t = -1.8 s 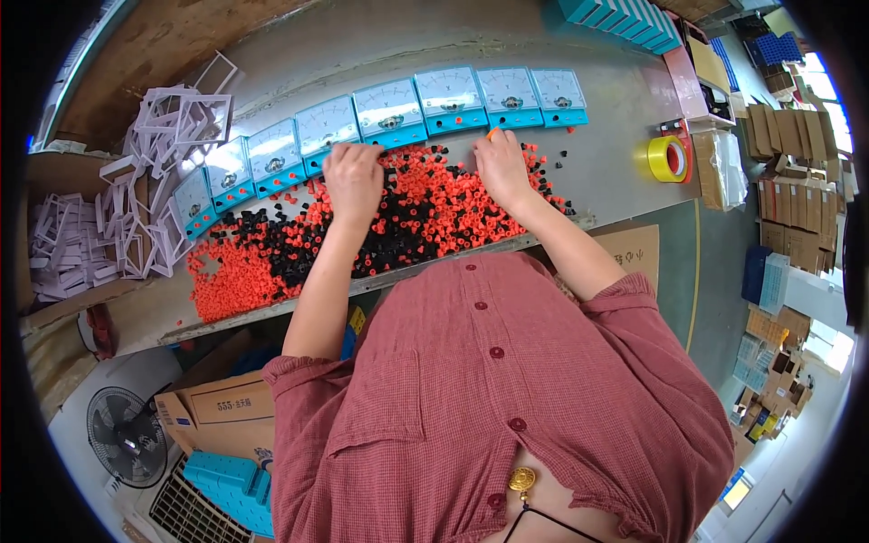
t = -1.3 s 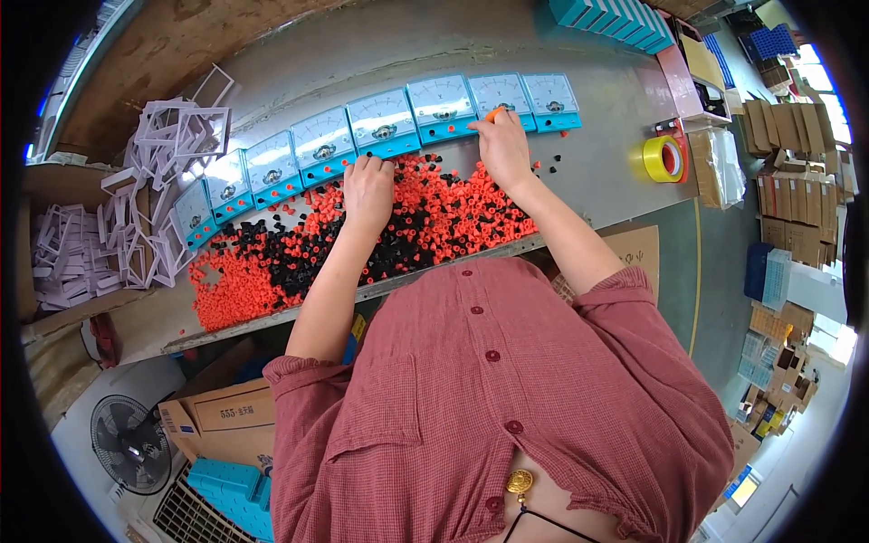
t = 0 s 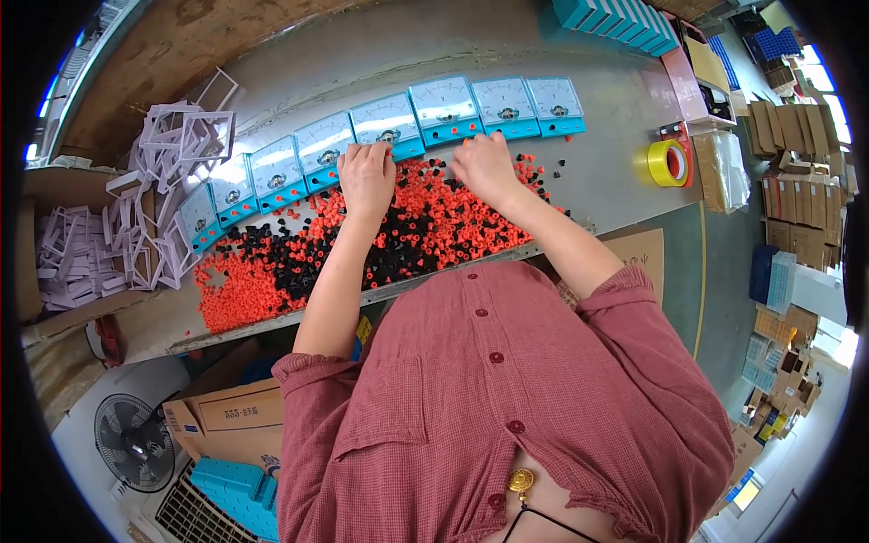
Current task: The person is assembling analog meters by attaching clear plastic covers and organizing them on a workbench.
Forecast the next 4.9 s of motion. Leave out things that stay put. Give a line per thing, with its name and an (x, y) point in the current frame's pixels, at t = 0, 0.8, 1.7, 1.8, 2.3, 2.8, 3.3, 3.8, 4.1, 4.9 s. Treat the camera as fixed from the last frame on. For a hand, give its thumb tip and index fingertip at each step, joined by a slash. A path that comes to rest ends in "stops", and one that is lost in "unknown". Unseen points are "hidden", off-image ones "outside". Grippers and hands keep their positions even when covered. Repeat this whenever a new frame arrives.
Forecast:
left hand: (387, 156)/(388, 150) (394, 161)/(394, 150) (413, 181)/(413, 177) (414, 180)/(414, 177) (410, 153)/(407, 148) (412, 157)/(402, 154) (409, 157)/(412, 145) (467, 164)/(465, 160) (484, 152)/(482, 149) (522, 133)/(512, 128)
right hand: (454, 164)/(464, 165) (498, 158)/(498, 154) (504, 131)/(518, 131) (499, 126)/(515, 126) (501, 159)/(501, 156) (562, 129)/(560, 126) (566, 132)/(563, 130) (556, 124)/(563, 133) (569, 140)/(574, 145) (567, 129)/(571, 124)

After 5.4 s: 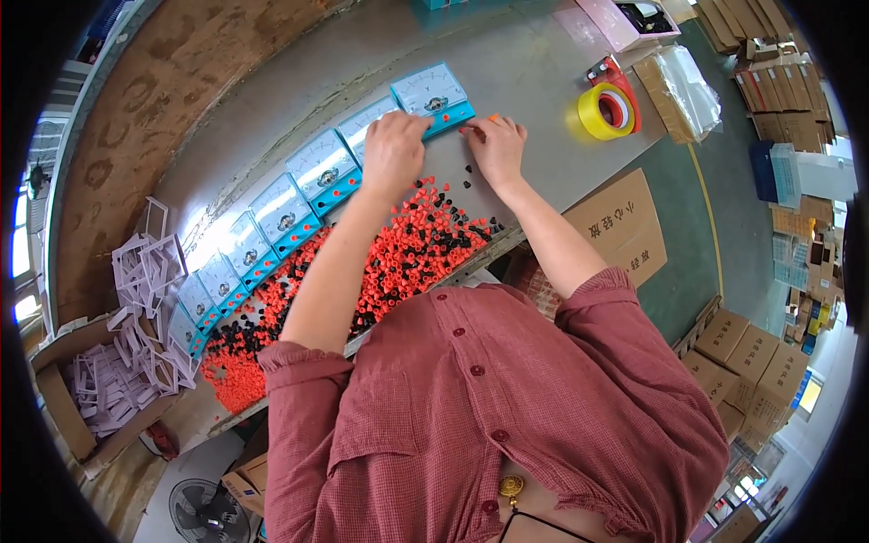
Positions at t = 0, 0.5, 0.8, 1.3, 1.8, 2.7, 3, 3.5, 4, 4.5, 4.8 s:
blue analog meter: (371, 125) (386, 145) (388, 143) (387, 149) (387, 148) (396, 142) (395, 142) (381, 131) stops
left hand: (422, 145)/(429, 127) (408, 131)/(409, 107) (411, 127)/(413, 102) (410, 133)/(412, 106) (409, 130)/(410, 105) (409, 130)/(409, 103) (408, 127)/(408, 103) (402, 161)/(391, 158) (395, 164)/(393, 160) (382, 171)/(381, 169) (375, 173)/(376, 171)
right hand: (470, 132)/(473, 129) (477, 141)/(474, 139) (473, 111)/(470, 109) (463, 109)/(478, 99) (432, 142)/(443, 130) (376, 185)/(400, 149) (358, 198)/(377, 165) (469, 119)/(467, 114) (463, 113)/(470, 111) (438, 123)/(449, 119) (441, 123)/(451, 116)

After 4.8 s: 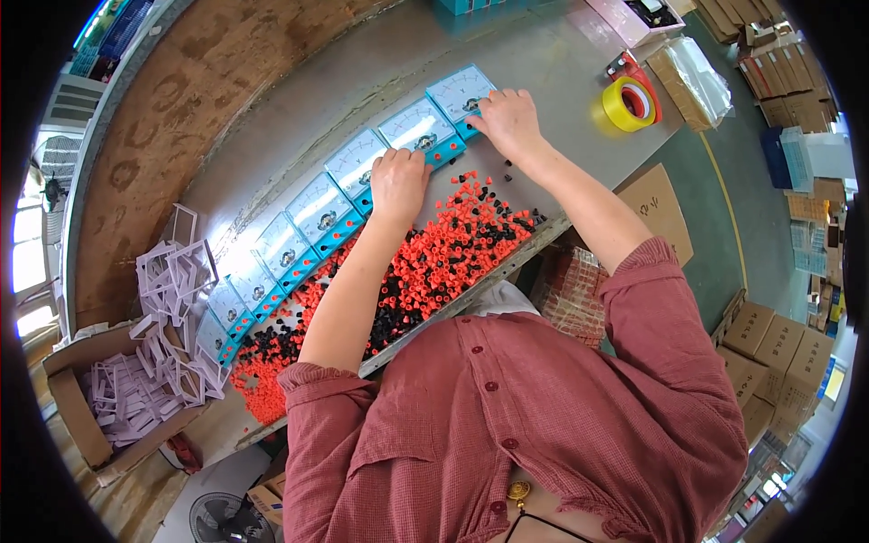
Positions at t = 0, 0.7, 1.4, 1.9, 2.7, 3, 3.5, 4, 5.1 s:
blue analog meter: (358, 167) (375, 172) (377, 174) (379, 172) (379, 173) (379, 173) (379, 172) (378, 172) (372, 171)
left hand: (417, 170)/(418, 168) (395, 148)/(397, 119) stops
right hand: (479, 121)/(487, 115) (450, 156)/(446, 154) (461, 141)/(466, 138) (445, 152)/(450, 145) (429, 165)/(432, 162) (426, 165)/(443, 163) (498, 114)/(499, 111) (506, 103)/(512, 100) (411, 169)/(435, 153)

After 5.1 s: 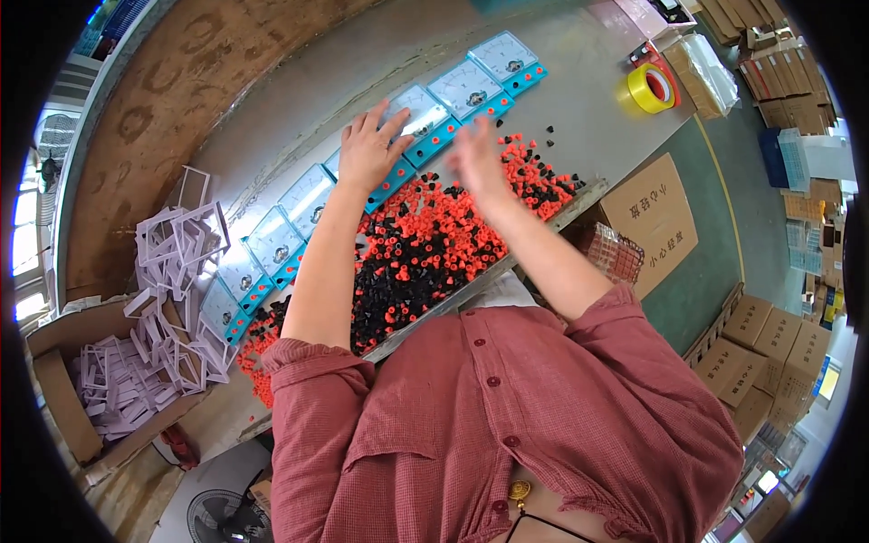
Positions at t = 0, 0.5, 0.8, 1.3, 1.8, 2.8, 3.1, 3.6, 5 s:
blue analog meter: (224, 312) (224, 312) (224, 312) (224, 312) (224, 312) (224, 312) (224, 312) (224, 312) (224, 283)
blue analog meter: (244, 276) (244, 276) (244, 276) (244, 276) (244, 276) (244, 276) (244, 276) (244, 276) (256, 256)
blue analog meter: (278, 246) (278, 246) (278, 246) (278, 246) (278, 246) (278, 246) (278, 246) (278, 246) (289, 219)
blue analog meter: (310, 202) (310, 202) (310, 202) (310, 202) (310, 202) (310, 202) (310, 202) (310, 202) (337, 183)
blue analog meter: (377, 172) (374, 170) (376, 170) (379, 170) (378, 169) (364, 163) (364, 163) (364, 163) (382, 146)
blue analog meter: (422, 125) (422, 125) (422, 125) (422, 125) (422, 125) (412, 119) (411, 115) (417, 117) (425, 104)
right hand: (461, 125)/(475, 119) (404, 199)/(412, 172) (366, 241)/(372, 209) (367, 227)/(380, 184) (386, 219)/(383, 210) (446, 129)/(448, 123) (441, 133)/(440, 129) (443, 136)/(440, 132) (432, 145)/(418, 100)

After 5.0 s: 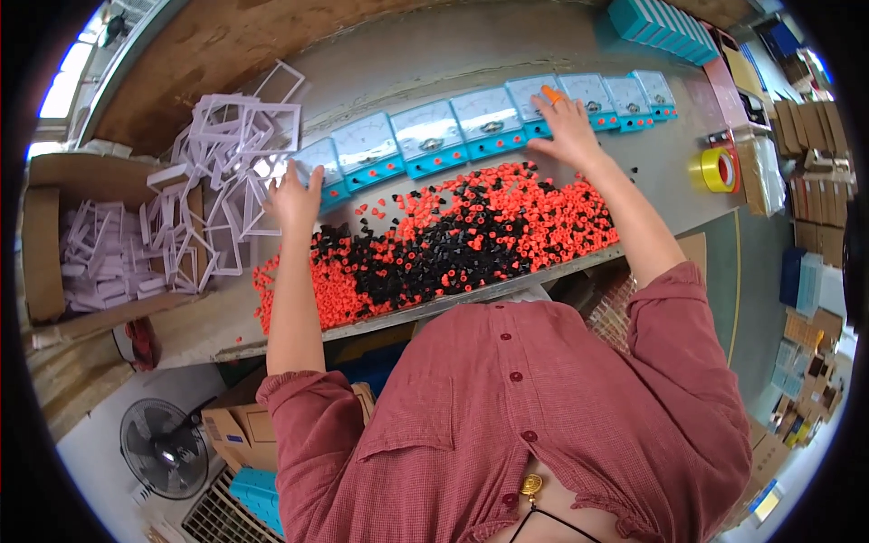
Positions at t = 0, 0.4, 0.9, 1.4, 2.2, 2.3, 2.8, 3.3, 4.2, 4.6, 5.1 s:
blue analog meter: (276, 187) (382, 146) (382, 146) (382, 146) (396, 164) (394, 170) (392, 170) (400, 168) (376, 146) stops
blue analog meter: (320, 174) (444, 120) stops
blue analog meter: (368, 152) (502, 106) (499, 116) (510, 113) (502, 108) stops
blue analog meter: (429, 138) (554, 94) stops
blue analog meter: (489, 122) (598, 90) stops
blue analog meter: (538, 103) (636, 90) stops
blue analog meter: (589, 99) (666, 94) stops
blue analog meter: (627, 102) (686, 91) stops
left hand: (321, 170)/(289, 163) (480, 106)/(475, 71) (521, 109)/(527, 89) (524, 106)/(529, 90) (414, 126)/(418, 93) (407, 141)/(409, 111) (411, 140)/(411, 115) (418, 139)/(418, 114) (446, 158)/(431, 157) (436, 155)/(427, 154) (385, 188)/(377, 187)
right hand: (533, 141)/(537, 97) (597, 115)/(620, 107) (579, 113)/(571, 114) (477, 165)/(492, 140) (524, 141)/(536, 132) (531, 140)/(537, 129) (434, 172)/(442, 156) (376, 233)/(392, 197) (479, 145)/(482, 140) (472, 146)/(482, 139) (457, 151)/(467, 145)

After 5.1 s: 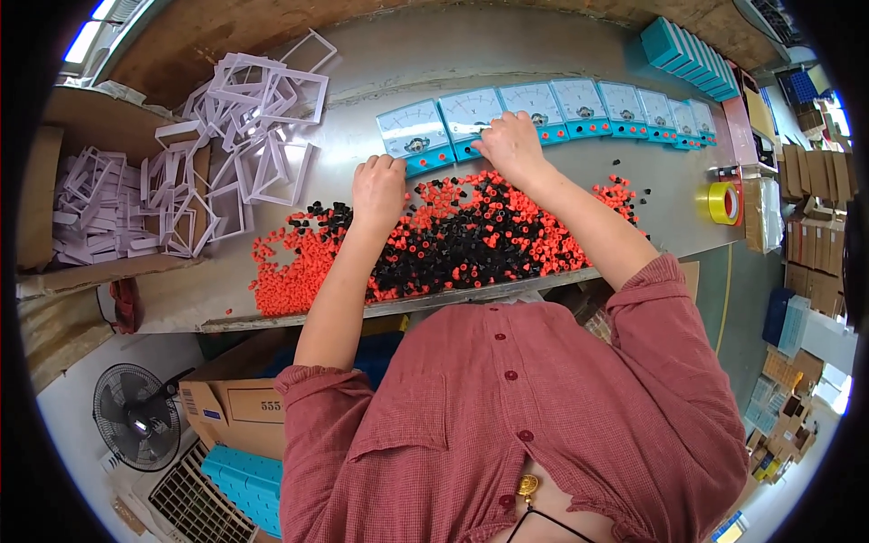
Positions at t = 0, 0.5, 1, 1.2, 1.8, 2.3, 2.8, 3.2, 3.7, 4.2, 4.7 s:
blue analog meter: (703, 122) (703, 122) (703, 122) (703, 122) (703, 122) (703, 122) (696, 117) (668, 125) stops
white plastic frame: hidden hidden hidden hidden hidden hidden (475, 60) (590, 62) (584, 116) (592, 104) (568, 58)
white plastic frame: hidden hidden hidden hidden hidden hidden (460, 39) (604, 57) (593, 97) (577, 93) (599, 99)
white plastic frame: hidden hidden hidden hidden hidden hidden (456, 10) (483, 12) stops
white plastic frame: hidden hidden hidden hidden hidden hidden (477, 58) (569, 40) stops
white plastic frame: hidden hidden hidden hidden hidden hidden (432, 68) (446, 57) stops
left hand: (406, 172)/(398, 170) (403, 170)/(402, 159) (344, 161)/(345, 149) (313, 140)/(309, 130) (302, 113)/(275, 76) (304, 95)/(299, 85) (440, 32)/(435, 12) (587, 41)/(576, 38) (575, 89)/(561, 70) (595, 144)/(601, 137) (563, 60)/(574, 51)
right hand: (482, 147)/(492, 142) (469, 150)/(472, 147) (406, 174)/(406, 172) (418, 173)/(418, 168) (413, 178)/(416, 174) (517, 139)/(527, 142) (677, 117)/(697, 108) (683, 124)/(677, 123) (638, 103)/(634, 92) (604, 88)/(599, 80) (615, 78)/(606, 74)

